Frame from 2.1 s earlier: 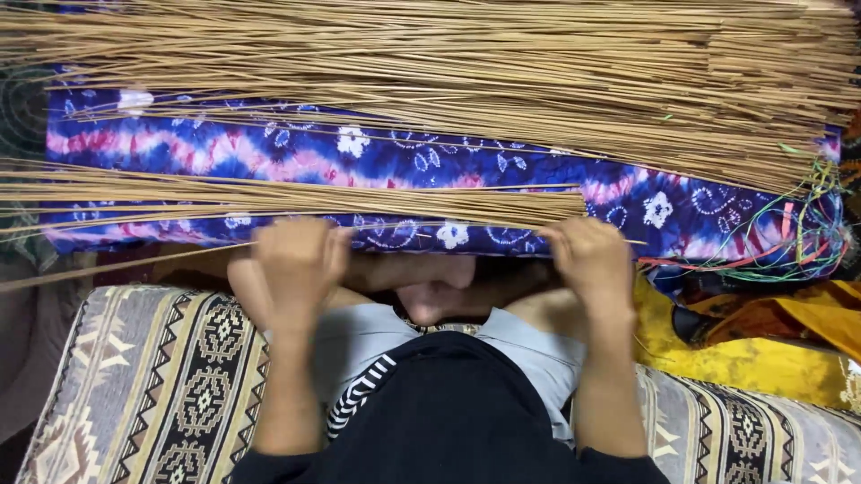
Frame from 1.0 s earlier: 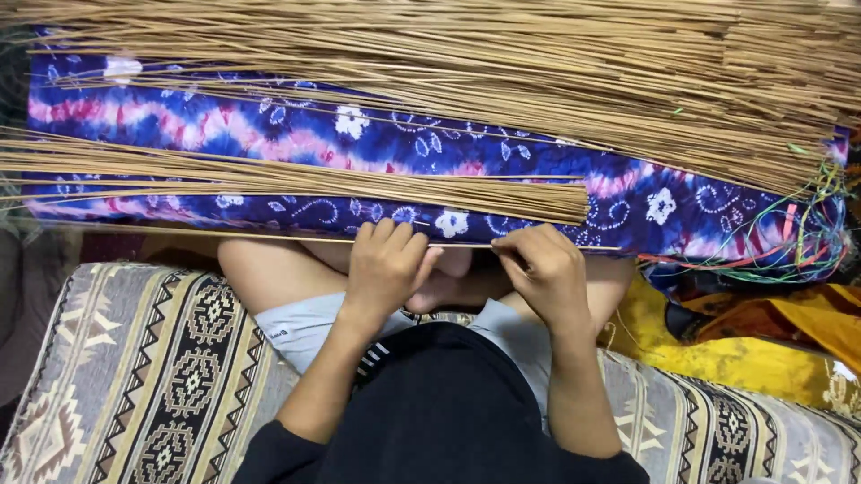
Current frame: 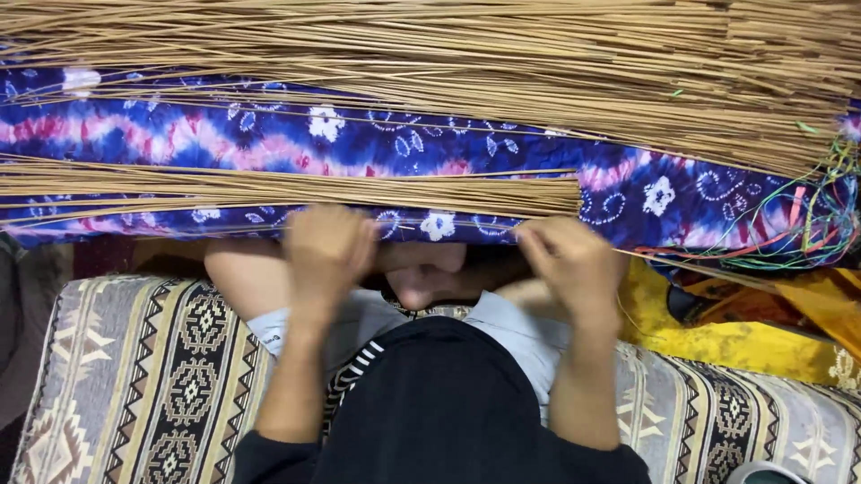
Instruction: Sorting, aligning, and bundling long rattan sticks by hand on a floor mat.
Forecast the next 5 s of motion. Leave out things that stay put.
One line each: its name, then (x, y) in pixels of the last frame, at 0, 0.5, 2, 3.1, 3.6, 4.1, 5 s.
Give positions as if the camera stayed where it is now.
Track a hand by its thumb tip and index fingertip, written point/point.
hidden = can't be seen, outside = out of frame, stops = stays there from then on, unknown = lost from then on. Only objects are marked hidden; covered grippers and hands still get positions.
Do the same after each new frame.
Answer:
small bundle of rattan sticks: (303, 188) (303, 188) (307, 189) (301, 200) (305, 198) (309, 211) (309, 198)
single thin rattan stick: (471, 223) (341, 207) hidden hidden hidden hidden hidden
left hand: (377, 216)/(358, 238) (300, 201)/(284, 222) (391, 203)/(369, 167) (328, 182)/(314, 199) (361, 181)/(348, 196) (377, 220)/(365, 204) (353, 180)/(343, 196)
right hand: (525, 234)/(526, 234) (551, 226)/(552, 225) (536, 227)/(547, 199) (656, 201)/(624, 141) (510, 239)/(530, 177) (572, 193)/(578, 213) (568, 212)/(546, 213)

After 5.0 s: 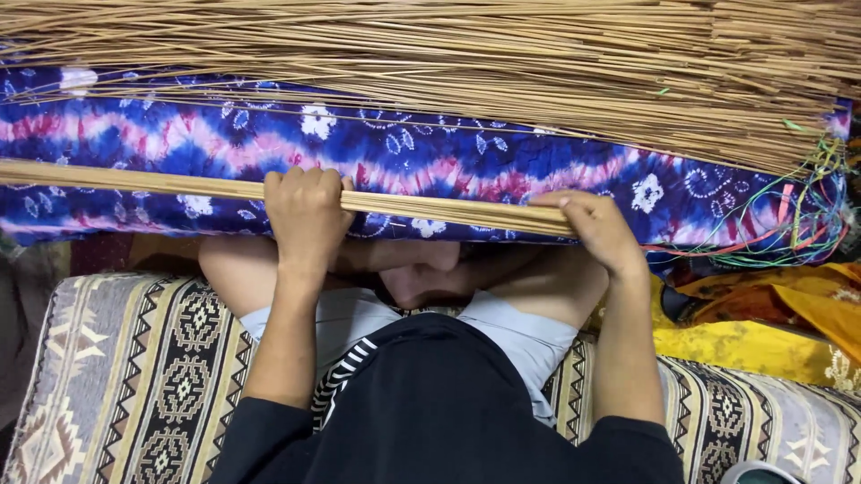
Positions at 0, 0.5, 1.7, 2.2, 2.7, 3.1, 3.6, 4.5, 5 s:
single thin rattan stick: hidden hidden hidden (406, 127) (408, 149) (403, 148) (366, 179) (327, 205) (427, 213)
left hand: (342, 178)/(332, 194) (343, 174)/(334, 177) (349, 206)/(320, 173) (355, 143)/(357, 121) (366, 139)/(361, 131) (358, 149)/(347, 144) (310, 189)/(308, 196) (300, 189)/(283, 202) (376, 205)/(355, 227)
right hand: (560, 205)/(538, 207) (539, 209)/(553, 205) (544, 209)/(571, 178) (551, 171)/(546, 159) (527, 165)/(527, 152) (533, 164)/(538, 148) (534, 159)/(548, 171) (576, 211)/(580, 209) (511, 213)/(520, 215)

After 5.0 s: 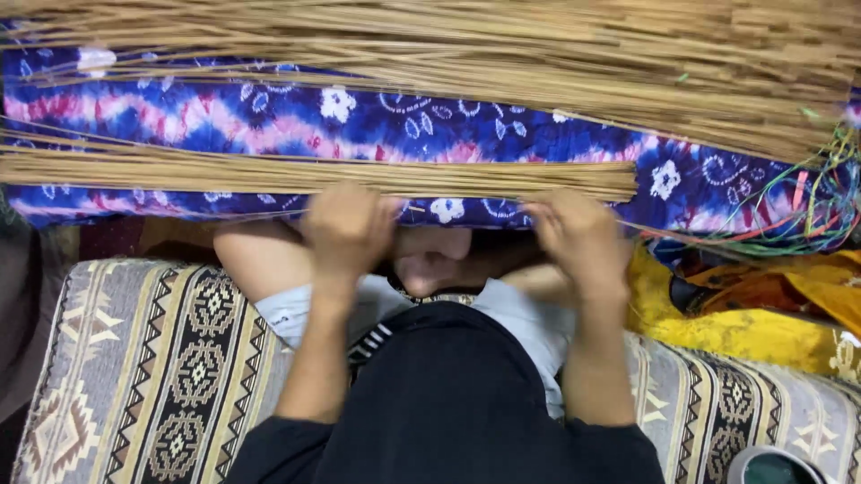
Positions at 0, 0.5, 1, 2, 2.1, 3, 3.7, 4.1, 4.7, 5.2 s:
small bundle of rattan sticks: (326, 176) (326, 176) (326, 176) (326, 176) (326, 176) (326, 176) (326, 176) (326, 176) (328, 189) (327, 193)
single thin rattan stick: (444, 204) (431, 200) (345, 200) (497, 221) (483, 206) (512, 219) (353, 201) (332, 204) hidden hidden
left hand: (395, 194)/(373, 217) (365, 195)/(346, 210) (325, 196)/(317, 206) (426, 217)/(414, 222) (382, 200)/(367, 215) (328, 204)/(323, 199) (322, 201)/(314, 208) (368, 202)/(363, 200) (375, 195)/(367, 175) (380, 203)/(367, 177)
right hand: (528, 206)/(536, 208) (513, 203)/(515, 200) (535, 201)/(537, 203) (484, 222)/(485, 221) (526, 214)/(525, 213) (530, 227)/(530, 223) (504, 196)/(502, 192) (520, 186)/(518, 185) (549, 205)/(560, 172) (562, 229)/(573, 198)

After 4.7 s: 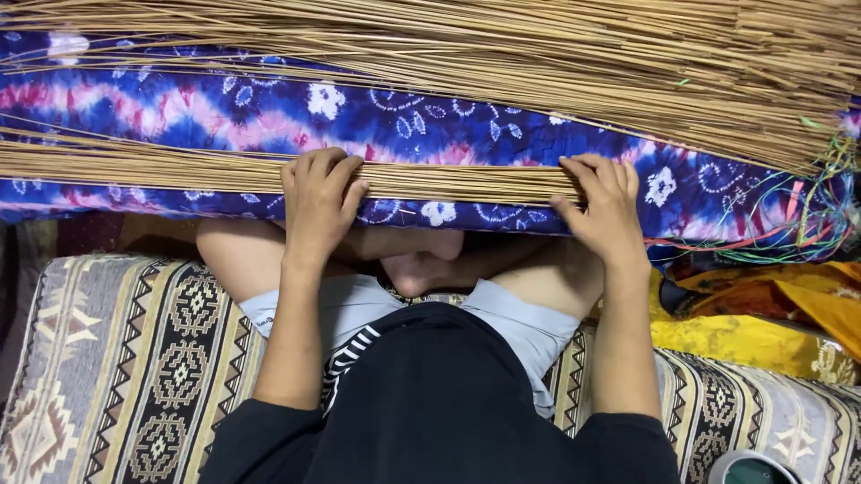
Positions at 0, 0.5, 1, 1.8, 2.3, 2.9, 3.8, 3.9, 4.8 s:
small bundle of rattan sticks: (320, 177) (319, 179) (324, 175) (325, 191) (318, 197) (318, 182) (342, 174) stops
left hand: (369, 183)/(361, 162) (374, 191)/(361, 164) (378, 188)/(361, 159) (341, 180)/(315, 192) (370, 185)/(346, 202) (360, 166)/(343, 175) (381, 180)/(358, 178) (396, 187)/(365, 176) (400, 187)/(371, 162)
right hand: (548, 197)/(561, 162) (560, 220)/(572, 189) (562, 207)/(575, 186) (614, 185)/(622, 201) (698, 194)/(639, 141) (541, 267)/(541, 254) (555, 191)/(567, 185) (552, 195)/(569, 190) (529, 203)/(545, 173)

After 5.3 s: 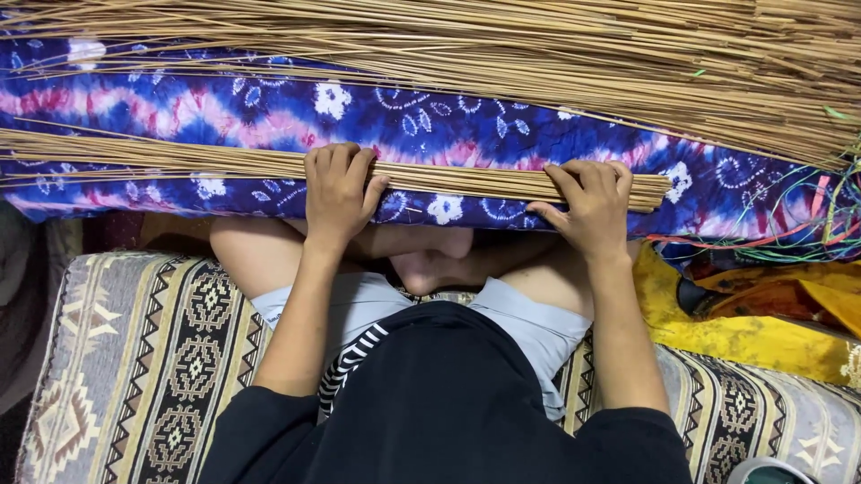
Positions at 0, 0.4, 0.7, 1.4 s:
left hand: (393, 176)/(371, 153) (393, 137)/(385, 112) (394, 125)/(389, 96) (374, 127)/(376, 120)
right hand: (525, 201)/(547, 166) (535, 170)/(541, 144) (524, 169)/(536, 126) (540, 155)/(553, 112)

